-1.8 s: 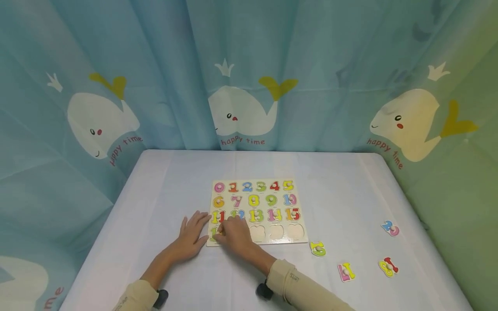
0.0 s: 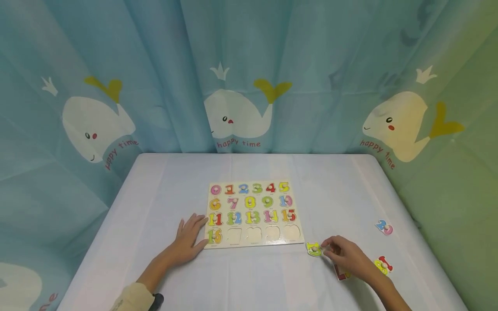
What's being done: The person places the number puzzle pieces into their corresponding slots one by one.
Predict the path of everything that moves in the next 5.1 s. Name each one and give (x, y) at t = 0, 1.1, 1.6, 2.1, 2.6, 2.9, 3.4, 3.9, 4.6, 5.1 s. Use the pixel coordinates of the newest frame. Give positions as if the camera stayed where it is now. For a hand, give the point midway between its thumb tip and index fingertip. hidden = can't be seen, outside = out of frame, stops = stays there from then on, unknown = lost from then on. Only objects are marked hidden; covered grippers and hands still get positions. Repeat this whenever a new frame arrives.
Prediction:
yellow and pink number 17 piece: (341, 272) (341, 266) (334, 261) (332, 254) (306, 248) (291, 240) (262, 239) (243, 238) (235, 235) (234, 235)
right hand: (323, 251) (339, 268) (331, 263) (329, 257) (306, 248) (291, 242) (262, 239) (243, 241) (233, 237) (243, 234)

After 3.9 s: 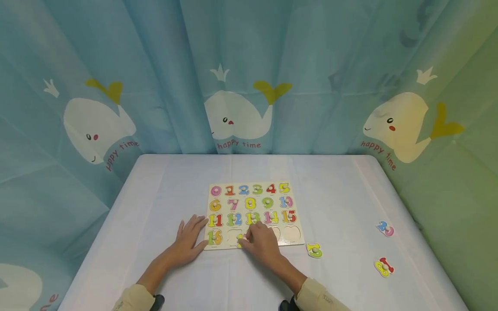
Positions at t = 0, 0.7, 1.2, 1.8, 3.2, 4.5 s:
red and yellow number 18 piece: (384, 267) (384, 267) (384, 267) (384, 267) (384, 267) (334, 241)
right hand: (243, 242) (233, 237) (243, 235) (303, 235) (396, 274) (334, 236)

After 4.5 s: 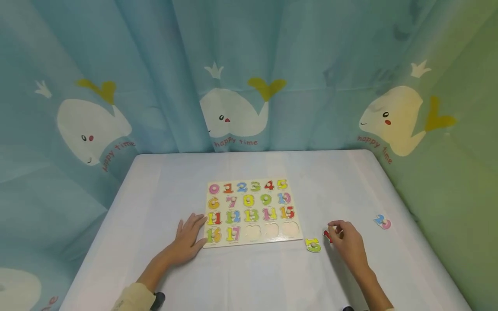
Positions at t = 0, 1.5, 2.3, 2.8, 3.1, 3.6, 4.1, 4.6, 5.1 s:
red and yellow number 18 piece: (332, 236) (268, 227) (252, 231) stops
yellow and green number 19 piece: (313, 245) (313, 245) (313, 245) (313, 245) (313, 245) (312, 244) (316, 238) (287, 234) (272, 231)
right hand: (332, 231) (269, 230) (253, 233) (276, 232) (308, 244) (313, 249) (318, 242) (288, 237) (275, 233)

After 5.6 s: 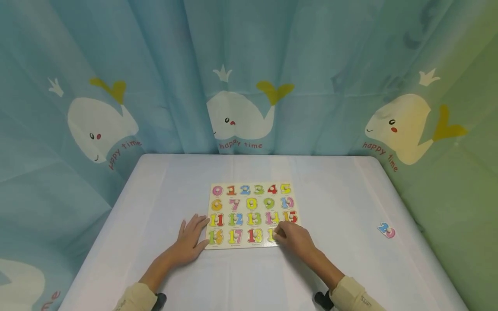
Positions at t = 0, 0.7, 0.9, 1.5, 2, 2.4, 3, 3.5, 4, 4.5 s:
blue and pink number 20 piece: (386, 230) (386, 230) (386, 230) (386, 231) (388, 230) (381, 229) (318, 230) (294, 235) stops
right hand: (276, 238) (317, 226) (351, 225) (382, 232) (389, 232) (386, 232) (322, 231) (294, 237) (294, 238) (298, 230)

